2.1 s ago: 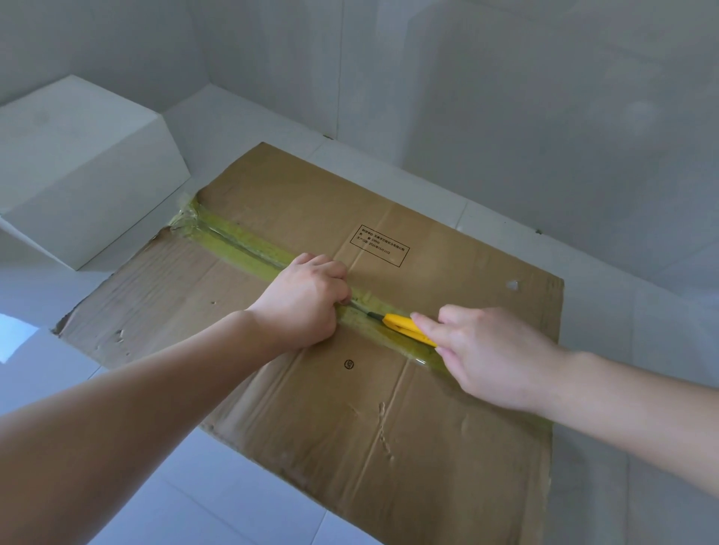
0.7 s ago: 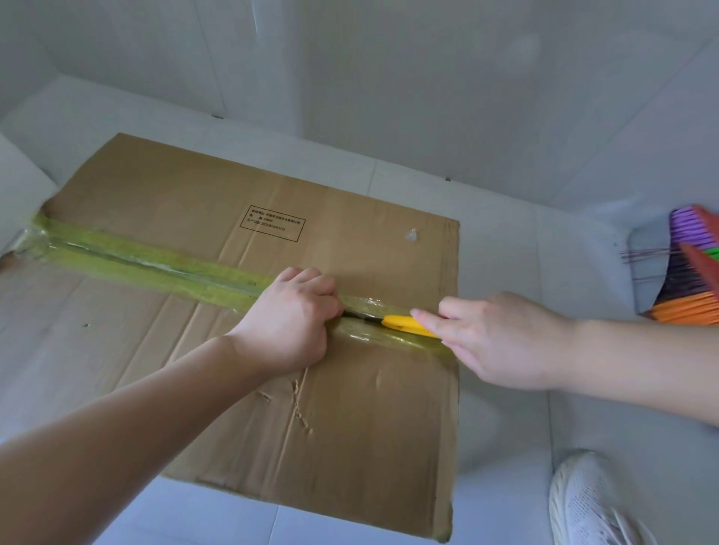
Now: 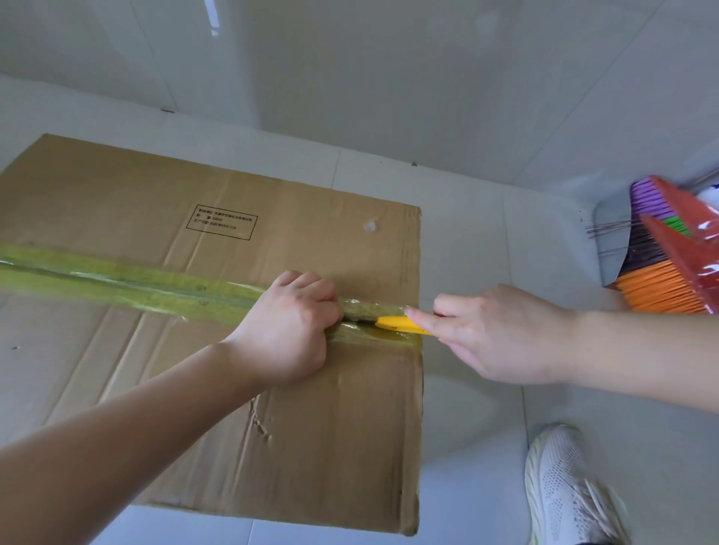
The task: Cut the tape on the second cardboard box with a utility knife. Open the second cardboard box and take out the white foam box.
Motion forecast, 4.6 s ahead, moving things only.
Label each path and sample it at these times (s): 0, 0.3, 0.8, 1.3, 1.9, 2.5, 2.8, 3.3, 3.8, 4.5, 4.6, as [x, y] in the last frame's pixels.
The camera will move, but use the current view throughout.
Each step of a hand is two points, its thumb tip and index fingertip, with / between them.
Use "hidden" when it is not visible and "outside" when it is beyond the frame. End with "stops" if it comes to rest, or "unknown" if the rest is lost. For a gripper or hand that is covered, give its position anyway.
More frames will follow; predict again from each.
yellow utility knife: [413, 326] [432, 329] [466, 334] [503, 304] [446, 214] [505, 182] [488, 181] [464, 206] [477, 209] [507, 214] [507, 214]
left hand: [309, 325]/[326, 328] [322, 326]/[342, 331] [345, 335]/[362, 334] [364, 334]/[387, 335] [405, 177]/[425, 156] [494, 162]/[478, 179] [501, 182]/[492, 162] [477, 213]/[469, 195] [406, 196]/[407, 187] [324, 305]/[318, 305] [334, 327]/[329, 326]
right hand: [466, 347]/[425, 315] [486, 347]/[444, 316] [517, 349]/[474, 320] [530, 326]/[520, 299] [474, 214]/[444, 190] [528, 198]/[515, 179] [503, 185]/[495, 178] [482, 207]/[472, 206] [423, 157]/[414, 153] [327, 263]/[319, 209] [345, 283]/[336, 225]

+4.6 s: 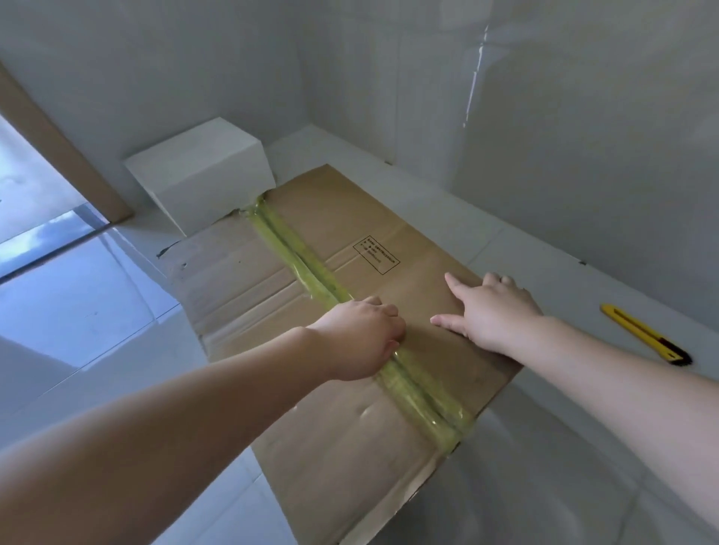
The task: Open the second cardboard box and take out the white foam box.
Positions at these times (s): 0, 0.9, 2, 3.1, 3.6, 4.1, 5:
brown cardboard box: [337, 315] [337, 315] [362, 311] [332, 359] [338, 360] [309, 365] [345, 380]
left hand: [399, 337]/[399, 338] [366, 341]/[370, 339] [392, 312]/[390, 318] [195, 346]/[192, 333] [266, 359]/[248, 372] [409, 426]/[367, 459] [407, 401]/[398, 408]
right hand: [430, 314]/[450, 271] [369, 354]/[373, 328] [516, 219]/[496, 171] [273, 298]/[284, 280] [341, 347]/[359, 356] [423, 373]/[405, 345] [457, 403]/[456, 414]

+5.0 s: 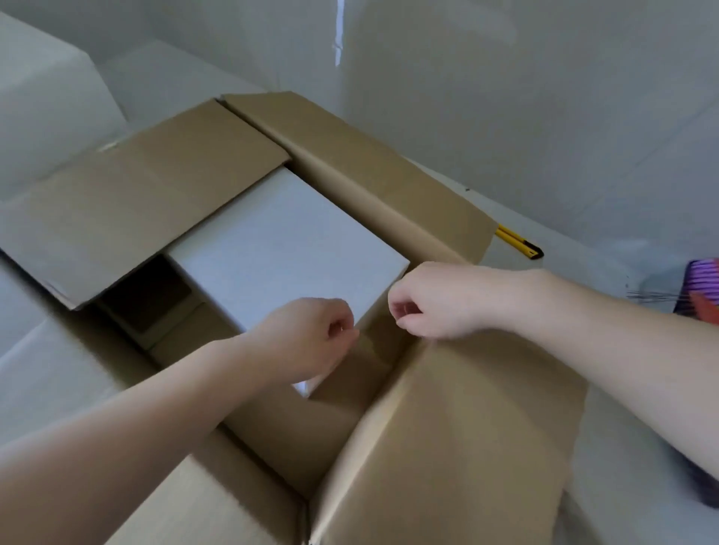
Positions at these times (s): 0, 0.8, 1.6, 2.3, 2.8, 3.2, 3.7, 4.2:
brown cardboard box: [281, 326] [262, 297] [267, 292] [267, 300] stops
white foam box with red labels: [286, 258] [286, 258] [286, 258] [276, 287] [278, 285] [273, 281] outside hidden
left hand: [358, 325]/[349, 334] [144, 244]/[132, 168] [87, 218]/[24, 157] [237, 277]/[174, 245] [259, 289]/[192, 258] [251, 286]/[178, 259] outside unknown
right hand: [403, 314]/[402, 325] [255, 282]/[253, 234] [278, 252]/[283, 214] [295, 260]/[313, 214] [299, 257]/[319, 221] [295, 257]/[305, 241] outside unknown

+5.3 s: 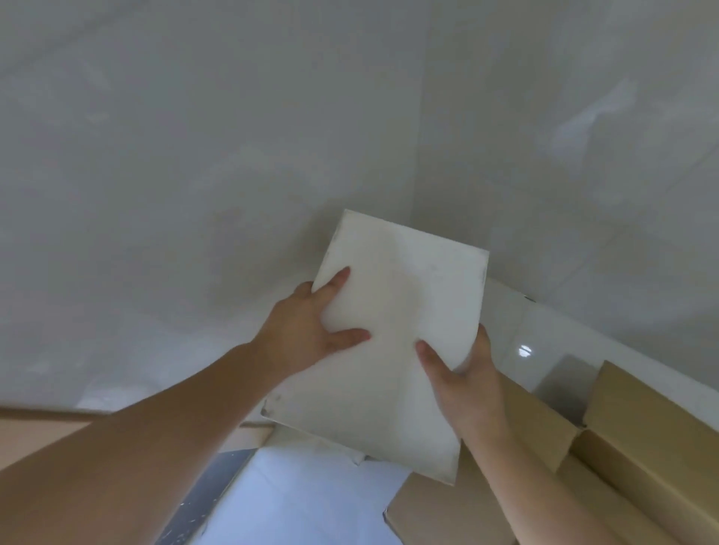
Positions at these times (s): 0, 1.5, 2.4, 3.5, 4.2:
white foam box with red labels: [388, 337] [367, 351] [399, 271] [413, 248] [416, 242]
white foam box: [355, 381] [355, 381] [368, 337] [381, 311] [392, 309]
left hand: [369, 332]/[344, 262] [321, 423]/[333, 413] [425, 348]/[368, 339] [440, 323]/[380, 308] [436, 338]/[383, 325]
right hand: [419, 343]/[452, 319] [378, 369]/[423, 336] [409, 335]/[401, 279] [420, 306]/[426, 256] [448, 318]/[459, 271]

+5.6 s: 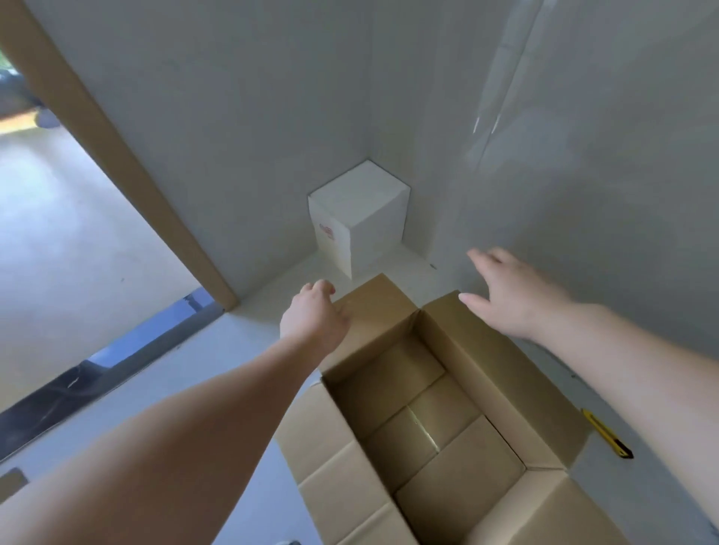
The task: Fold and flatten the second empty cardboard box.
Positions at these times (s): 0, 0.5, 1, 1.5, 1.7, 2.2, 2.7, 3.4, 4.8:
brown cardboard box: [427, 433] [427, 433] [427, 433] [429, 433] [418, 430] [455, 432] [571, 364] [462, 390] [419, 439]
left hand: [343, 298]/[328, 282] [426, 396]/[403, 374] [456, 443]/[440, 422] [495, 432]/[489, 414] [485, 424]/[480, 408] [506, 400]/[523, 380] [629, 341]/[682, 320] [455, 452]/[488, 439] outside/[428, 478]
right hand: [457, 285]/[468, 245] [524, 390]/[525, 345] [485, 440]/[487, 413] [533, 440]/[536, 407] [525, 434]/[527, 429] [573, 445]/[556, 434] outside [595, 443]/[633, 421] outside/[441, 483]

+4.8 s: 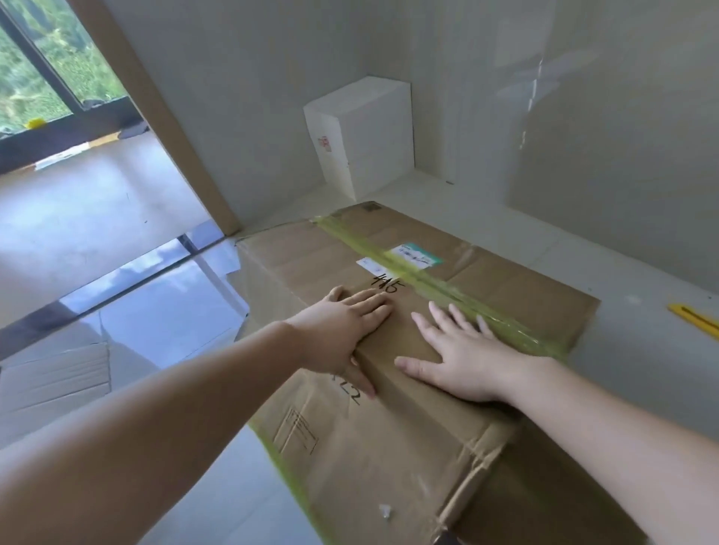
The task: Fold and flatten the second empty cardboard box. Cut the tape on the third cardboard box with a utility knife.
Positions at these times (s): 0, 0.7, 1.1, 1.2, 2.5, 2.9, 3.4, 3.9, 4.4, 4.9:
yellow utility knife: [699, 320] [699, 320] [699, 320] [699, 320] outside outside [712, 264] [682, 303] [617, 346] [610, 335]
brown cardboard box: [416, 326] [429, 314] [407, 317] [407, 317] [407, 317] [407, 317] [407, 317] [415, 312] [425, 281] [454, 272]
left hand: [377, 397]/[393, 301] [430, 328]/[426, 296] [479, 321]/[467, 285] [514, 330]/[501, 293] [618, 299]/[616, 287] [634, 295]/[627, 279] [591, 302]/[582, 279] [561, 394]/[589, 383] [522, 345]/[516, 303] [536, 347]/[525, 308]
right hand: [397, 361]/[413, 309] [460, 364]/[474, 319] [516, 343]/[530, 304] [555, 339]/[568, 301] outside outside/[713, 329] [713, 274]/[711, 296] [690, 302]/[679, 325] [613, 342]/[601, 342] [607, 328]/[594, 326]

